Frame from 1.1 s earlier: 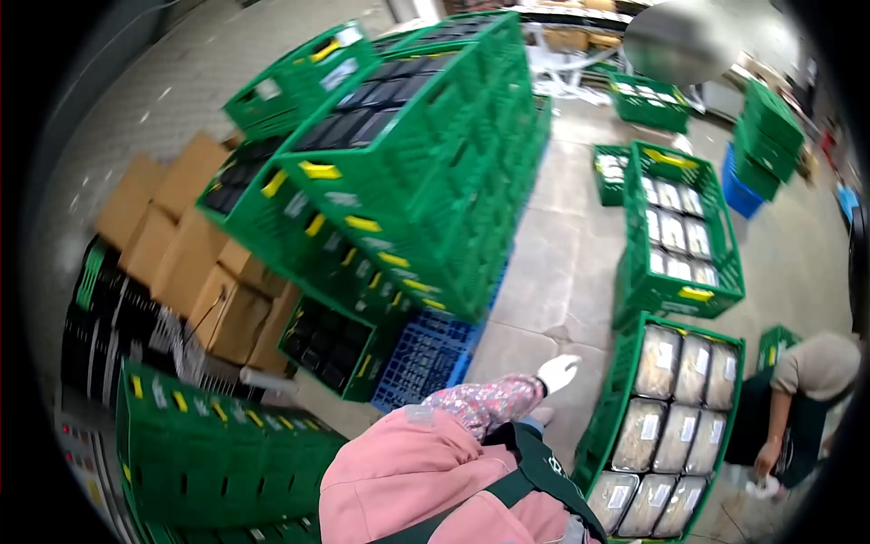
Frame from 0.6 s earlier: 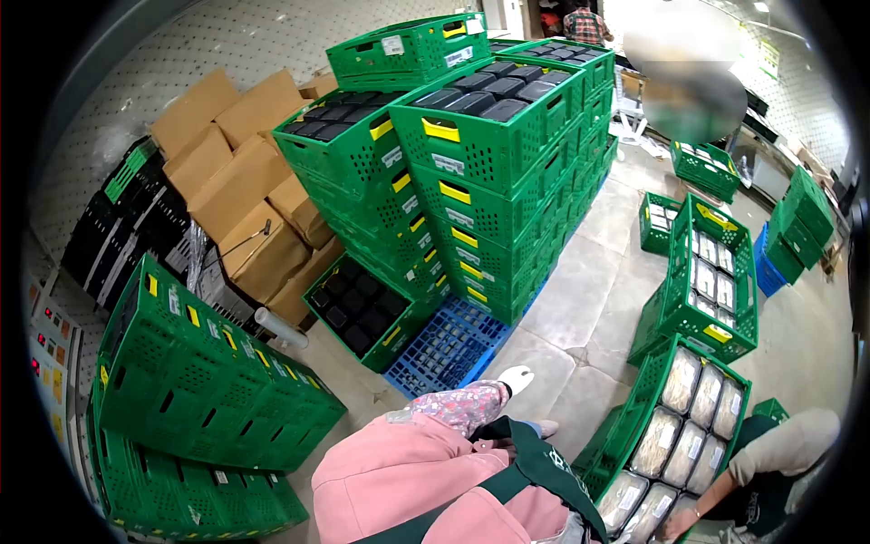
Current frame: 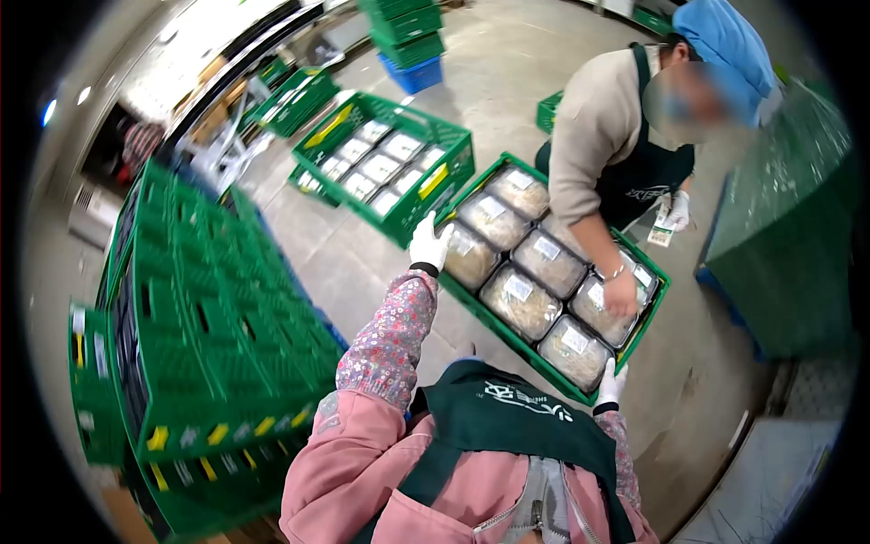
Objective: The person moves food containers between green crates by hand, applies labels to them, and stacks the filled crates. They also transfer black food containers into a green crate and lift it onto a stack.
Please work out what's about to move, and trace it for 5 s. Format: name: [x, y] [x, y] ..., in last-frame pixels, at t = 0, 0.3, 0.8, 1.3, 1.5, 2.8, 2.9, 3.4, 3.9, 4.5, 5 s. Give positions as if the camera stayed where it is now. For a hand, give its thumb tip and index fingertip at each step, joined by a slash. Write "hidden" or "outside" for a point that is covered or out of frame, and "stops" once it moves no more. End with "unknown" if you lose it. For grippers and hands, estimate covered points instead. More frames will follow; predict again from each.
clear-lidded mushroom container: [636, 279] [636, 279] [636, 279] [636, 279] [636, 279] [621, 266] [625, 272] [374, 199] [320, 171] [386, 182] [386, 182]
clear-lidded mushroom container: [602, 310] [602, 310] [602, 310] [602, 310] [602, 310] [681, 395] [679, 400] [491, 134] [435, 135] stops
clear-lidded mushroom container: [575, 352] [575, 352] [575, 352] [575, 352] [575, 352] [624, 439] [621, 450] [461, 191] [410, 162] stops
clear-lidded mushroom container: [549, 262] [549, 262] [549, 262] [549, 262] [549, 262] [549, 262] [549, 262] [549, 262] [549, 262] [549, 262] [552, 240]
left hand: [450, 229]/[431, 215] [459, 198]/[448, 207] [455, 185]/[444, 186] [451, 230]/[455, 221] [464, 254]/[470, 247] [603, 255]/[606, 266] [609, 268]/[609, 273] [341, 203]/[340, 211] [293, 174]/[293, 182] [364, 157]/[361, 162] [422, 161]/[422, 175]
right hand: [610, 359]/[622, 355] [618, 358]/[616, 364] [625, 350]/[619, 352] [649, 350]/[652, 348] [614, 316]/[628, 314] [689, 437]/[683, 456] [689, 445]/[683, 464] [533, 152]/[535, 158] [459, 150]/[469, 151] [509, 228]/[510, 230] [574, 265]/[585, 285]

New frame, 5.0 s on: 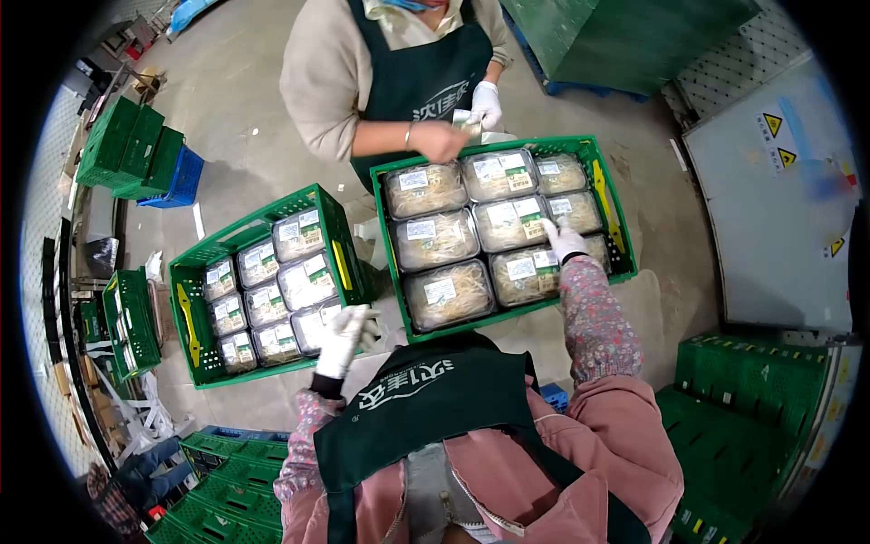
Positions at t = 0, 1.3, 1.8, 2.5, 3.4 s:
clear-lidded mushroom container: [499, 174] [249, 387] [244, 381] [273, 342] [271, 357]
clear-lidded mushroom container: [513, 222] [286, 279] [251, 267] stops
clear-lidded mushroom container: [526, 273] [320, 356] [259, 311] stops
clear-lidded mushroom container: [426, 189] [426, 189] [426, 189] [426, 189] [425, 217]
clear-lidded mushroom container: [436, 238] [436, 238] [436, 238] [436, 238] [505, 260]
clear-lidded mushroom container: [449, 294] [449, 294] [449, 294] [449, 294] [527, 345]
left hand: [363, 308]/[375, 315] [240, 411]/[251, 413] [226, 402]/[237, 404] [230, 318]/[233, 314] [404, 229]/[416, 232]
right hand: [550, 223]/[564, 224] [334, 264]/[342, 272] [296, 266]/[300, 265] [534, 285]/[524, 293] [584, 251]/[591, 260]

